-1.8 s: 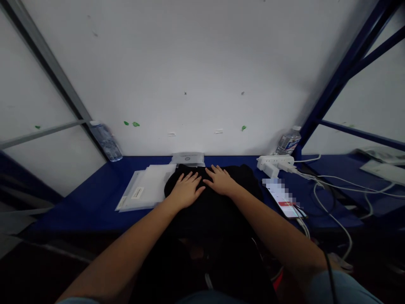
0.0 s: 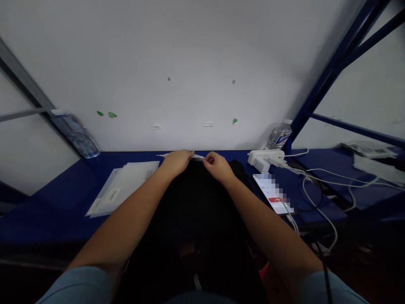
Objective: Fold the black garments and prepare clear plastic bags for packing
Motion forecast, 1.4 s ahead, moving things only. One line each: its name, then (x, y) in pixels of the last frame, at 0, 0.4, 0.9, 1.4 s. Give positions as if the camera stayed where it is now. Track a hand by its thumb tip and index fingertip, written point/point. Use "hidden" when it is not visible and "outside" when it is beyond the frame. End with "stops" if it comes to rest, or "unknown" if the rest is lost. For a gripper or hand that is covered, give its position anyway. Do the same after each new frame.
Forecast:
clear plastic bag with printed logo: (193, 156) (193, 158) (174, 158) (197, 156)
left hand: (192, 157)/(195, 154) (194, 161)/(199, 157) (202, 165)/(205, 165) (197, 159)/(196, 160)
right hand: (203, 163)/(203, 163) (207, 164)/(207, 163) (205, 166)/(206, 167) (213, 161)/(213, 162)

